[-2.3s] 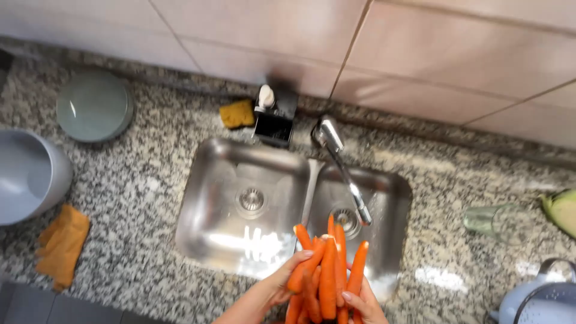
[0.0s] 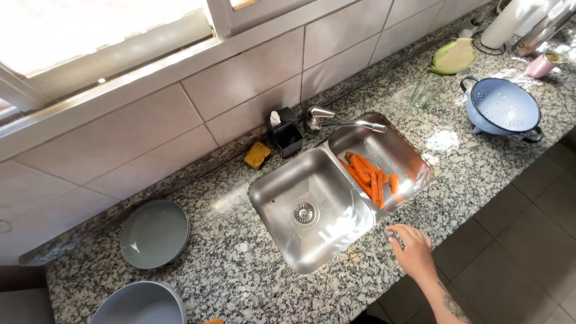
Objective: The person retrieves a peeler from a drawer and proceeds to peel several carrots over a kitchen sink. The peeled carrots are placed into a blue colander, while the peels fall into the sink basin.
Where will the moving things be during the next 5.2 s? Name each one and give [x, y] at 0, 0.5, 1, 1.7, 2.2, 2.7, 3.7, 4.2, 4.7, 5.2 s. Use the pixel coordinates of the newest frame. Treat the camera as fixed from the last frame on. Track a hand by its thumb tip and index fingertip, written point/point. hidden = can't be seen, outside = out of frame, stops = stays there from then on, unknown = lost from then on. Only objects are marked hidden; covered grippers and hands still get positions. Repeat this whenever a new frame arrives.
blue colander: [504, 106] [504, 106] [504, 106] [486, 113] [372, 208] [312, 213] hidden hidden hidden [424, 147]
pink mate cup with metal straw: [543, 65] [543, 65] [543, 65] [543, 65] [543, 65] [543, 65] [543, 65] [543, 65] outside outside
right hand: [392, 239]/[386, 230] [419, 256]/[409, 242] [562, 233]/[515, 222] [513, 132]/[511, 125] [397, 201]/[379, 192] [332, 223]/[330, 216] outside outside outside outside/[575, 86]

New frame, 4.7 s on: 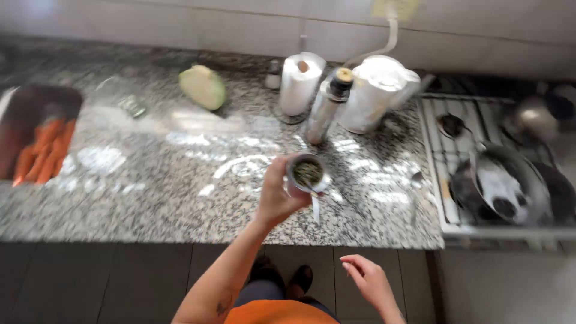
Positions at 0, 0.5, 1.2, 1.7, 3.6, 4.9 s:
pink mate cup with metal straw: [306, 175] [234, 205] [259, 152] [339, 114] [241, 121] [241, 121]
steel thermos: [327, 106] [327, 106] [327, 106] [332, 117] [253, 80] [253, 80]
left hand: [319, 194]/[302, 157] [226, 219]/[222, 166] [231, 132]/[248, 118] [338, 104]/[323, 92] unknown
right hand: [347, 265]/[341, 262] [324, 219]/[323, 216] [327, 161]/[325, 154] [318, 125]/[342, 103] [352, 269]/[357, 265] [397, 322]/[401, 313]

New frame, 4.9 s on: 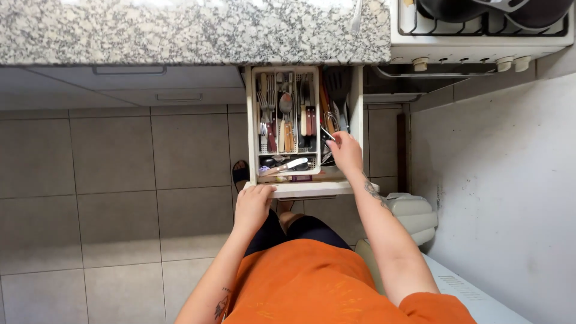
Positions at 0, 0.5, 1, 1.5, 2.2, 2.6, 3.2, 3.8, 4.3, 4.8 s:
white cutlery drawer: [304, 131] [300, 129] [298, 129] [300, 130] [303, 133] [307, 126] [259, 85] hidden hidden hidden
black-handled peeler knife: hidden hidden [303, 123] [307, 119] [338, 146] [384, 149] [273, 131] outside outside outside
left hand: [270, 201]/[274, 193] [268, 202]/[273, 193] [269, 202]/[273, 193] [269, 203]/[271, 194] [275, 203]/[275, 194] [265, 178]/[279, 173] [196, 164]/[194, 157] [36, 251]/[42, 243] outside outside
right hand: [328, 145]/[333, 137] [307, 141]/[304, 127] [319, 134]/[316, 124] [312, 148]/[312, 130] [350, 162]/[348, 148] [371, 197]/[366, 177] [268, 167]/[268, 167] outside outside outside

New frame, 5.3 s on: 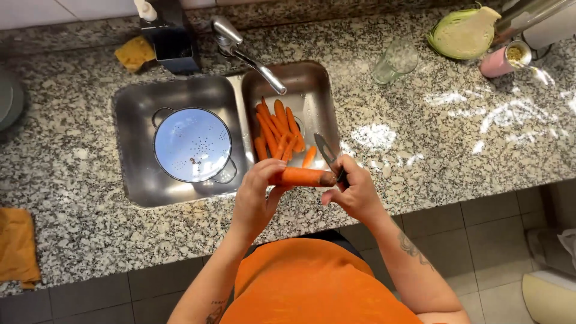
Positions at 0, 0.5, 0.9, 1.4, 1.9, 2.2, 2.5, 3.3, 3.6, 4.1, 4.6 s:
black-handled peeler knife: [331, 160] [315, 144] [304, 114] [304, 71] [154, 114] [297, 116] [403, 122] [303, 161] [329, 93] [296, 122] [291, 151]
single thick carrot: [300, 177] [298, 165] [288, 127] [278, 147] [264, 176] [272, 159] [284, 150] [287, 144] [282, 139] [276, 139] [277, 141]
chrome swivel faucet spout: [261, 70] [261, 70] [261, 70] [261, 70] [190, 71] [195, 72] stops
left hand: [289, 182]/[283, 167] [290, 176]/[282, 160] [287, 138]/[277, 129] [296, 161]/[286, 156] [273, 185]/[269, 174] [281, 170]/[282, 165] [293, 167]/[295, 164] [296, 173]/[296, 162] [295, 164]/[292, 152] [284, 148]/[281, 148] [286, 165]/[281, 159]
right hand: [317, 202]/[335, 178] [312, 171]/[321, 171] [308, 122]/[312, 144] [307, 101]/[311, 98] [182, 132]/[181, 111] [317, 136]/[307, 125] [394, 132]/[384, 140] [333, 170]/[324, 154] [349, 115]/[351, 112] [323, 130]/[321, 119] [318, 155]/[311, 145]

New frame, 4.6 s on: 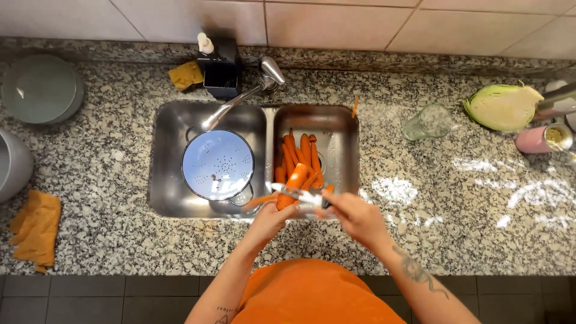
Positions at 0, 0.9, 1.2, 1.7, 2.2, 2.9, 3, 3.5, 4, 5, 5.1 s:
black-handled peeler knife: [304, 196] hidden hidden [337, 179] [324, 174] [312, 178] [341, 155] [335, 161] [324, 166] [341, 175] [334, 172]
single thick carrot: [292, 185] [216, 237] [256, 219] [312, 176] [285, 194] [290, 191] [293, 189] [292, 190] [295, 189] [275, 185] [281, 184]
left hand: [297, 211]/[293, 203] [231, 246]/[222, 234] [266, 227]/[258, 221] [318, 194]/[314, 184] [295, 208]/[293, 207] [297, 206]/[291, 205] [298, 207]/[292, 208] [296, 207]/[298, 201] [298, 213]/[295, 205] [270, 173]/[283, 164] [275, 177]/[290, 172]
right hand: [331, 205]/[325, 193] [354, 134]/[356, 140] [324, 124]/[326, 112] [360, 193]/[358, 183] [347, 191]/[345, 180] [340, 192]/[333, 181] [351, 174]/[354, 168] [351, 176]/[351, 168] [347, 183]/[343, 178] [348, 188]/[346, 178] [347, 189]/[344, 177]

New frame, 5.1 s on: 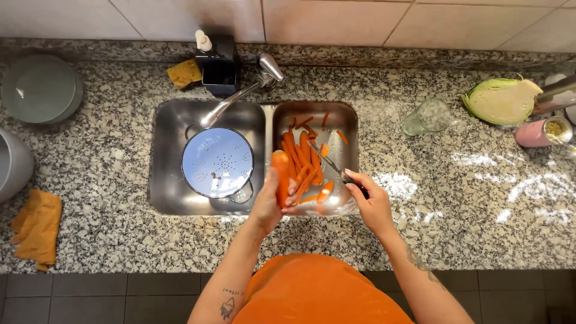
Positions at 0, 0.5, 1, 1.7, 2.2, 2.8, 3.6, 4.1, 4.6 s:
black-handled peeler knife: [335, 167] [321, 164] [313, 175] [330, 151] [314, 171] [333, 153] [331, 153] [315, 171] [319, 165]
single thick carrot: [281, 178] [288, 189] [290, 186] [290, 184] [289, 185] [294, 182] [294, 185] [289, 182] [296, 185]
left hand: [275, 172]/[290, 167] [298, 201]/[293, 187] [297, 198]/[293, 192] [296, 194]/[285, 190] [296, 193]/[291, 193] [299, 196]/[290, 190] [301, 197]/[296, 190] [297, 193]/[288, 190] [299, 197]/[295, 193]
right hand: [347, 184]/[345, 172] [344, 180]/[339, 170] [338, 189]/[333, 180] [346, 173]/[344, 165] [341, 186]/[335, 173] [344, 174]/[344, 166] [352, 172]/[351, 164] [343, 191]/[338, 180] [345, 181]/[341, 174]

